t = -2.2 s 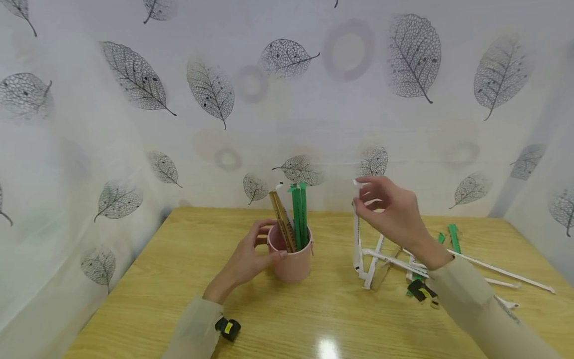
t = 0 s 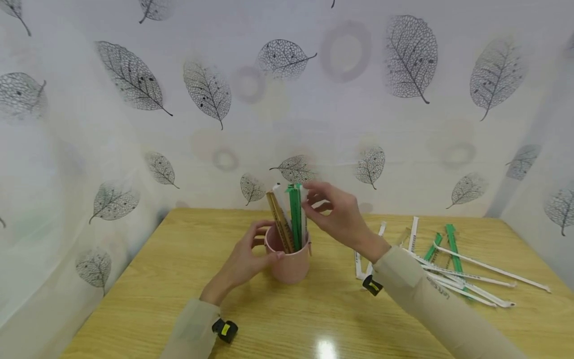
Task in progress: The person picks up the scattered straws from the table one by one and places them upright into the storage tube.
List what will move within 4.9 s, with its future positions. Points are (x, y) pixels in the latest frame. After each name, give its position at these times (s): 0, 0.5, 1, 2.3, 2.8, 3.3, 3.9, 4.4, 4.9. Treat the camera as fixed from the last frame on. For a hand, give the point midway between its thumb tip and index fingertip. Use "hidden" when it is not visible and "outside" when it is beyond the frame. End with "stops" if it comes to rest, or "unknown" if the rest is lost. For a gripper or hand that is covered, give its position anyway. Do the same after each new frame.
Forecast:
white paper-wrapped straw: (366, 253) (366, 253) (366, 253) (370, 250) (390, 248) (386, 238) (366, 225) (341, 207) (317, 195)
right hand: (304, 198) (306, 208) (321, 209) (367, 247) (369, 234) (366, 217) (356, 192) (340, 175) (325, 162)

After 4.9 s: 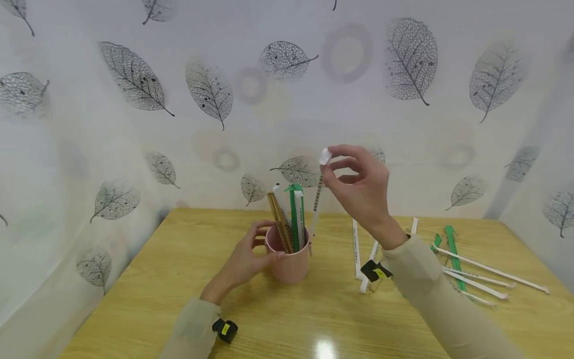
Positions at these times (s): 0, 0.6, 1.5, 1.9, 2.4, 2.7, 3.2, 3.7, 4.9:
white paper-wrapped straw: (318, 195) (304, 214) (303, 221) stops
white paper-wrapped straw: (356, 246) (356, 246) (356, 246) (356, 246) (356, 246) (355, 239) (354, 252) (361, 239) (337, 198)
right hand: (326, 163) (308, 188) (305, 210) (321, 212) (356, 263) (357, 273) (342, 267) (348, 228) (340, 165)

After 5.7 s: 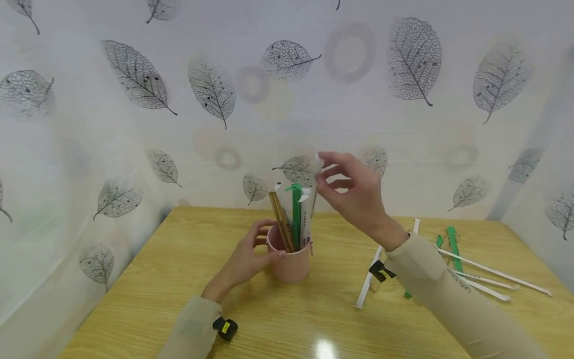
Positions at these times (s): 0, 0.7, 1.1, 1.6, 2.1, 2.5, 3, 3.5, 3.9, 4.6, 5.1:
white paper-wrapped straw: (314, 200) (308, 215) (307, 217) (307, 216) (307, 216) (307, 216) (307, 216) (307, 216) (307, 216) (307, 216) hidden
white paper-wrapped straw: (370, 273) (370, 273) (370, 273) (370, 273) (370, 273) (370, 272) (376, 277) (373, 259) (371, 239) (347, 204) (314, 195)
right hand: (320, 169) (310, 199) (308, 209) (318, 201) (367, 227) (378, 237) (374, 236) (366, 218) (368, 202) (348, 175) (320, 167)

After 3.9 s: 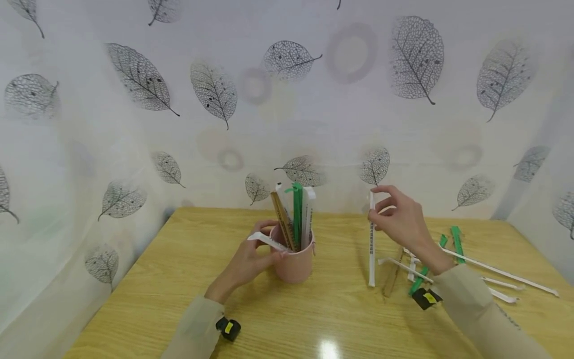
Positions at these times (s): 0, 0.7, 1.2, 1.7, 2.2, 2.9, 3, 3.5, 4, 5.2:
white paper-wrapped straw: (372, 239) (348, 204) (315, 195) (309, 213) (307, 221) (306, 221) (306, 221) hidden hidden hidden
white paper-wrapped straw: (415, 272) (415, 272) (415, 272) (415, 272) (415, 272) (415, 272) (415, 272) (415, 272) (396, 265) (423, 266)
right hand: (370, 201) (350, 174) (321, 167) (310, 190) (311, 211) (337, 213) (350, 219) (392, 259) (392, 262) (399, 222)

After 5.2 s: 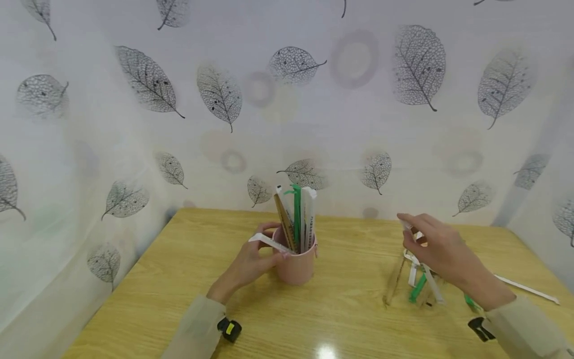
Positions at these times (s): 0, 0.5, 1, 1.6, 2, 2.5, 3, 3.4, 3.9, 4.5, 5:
white paper-wrapped straw: (425, 268) (408, 242) (373, 217) (331, 201) (316, 204) (312, 223) stops
white paper-wrapped straw: (482, 280) (482, 280) (482, 280) (482, 280) (482, 280) (482, 280) (482, 280) (482, 280) (446, 267) (427, 261) (427, 252)
right hand: (400, 225) (401, 211) (377, 188) (337, 167) (319, 172) (315, 206) (311, 216) (346, 219) (412, 251) (423, 265) (420, 253)

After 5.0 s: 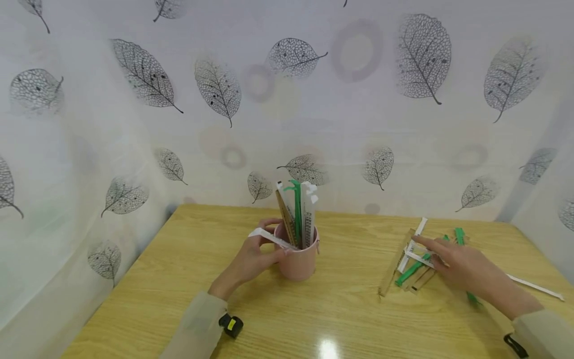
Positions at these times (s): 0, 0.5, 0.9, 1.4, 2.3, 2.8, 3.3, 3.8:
white paper-wrapped straw: (430, 249) (445, 248) (454, 243) (441, 241) (356, 202) (325, 201) (316, 212) (314, 221)
right hand: (422, 250) (428, 241) (435, 225) (430, 211) (361, 171) (333, 171) (319, 189) (314, 209)

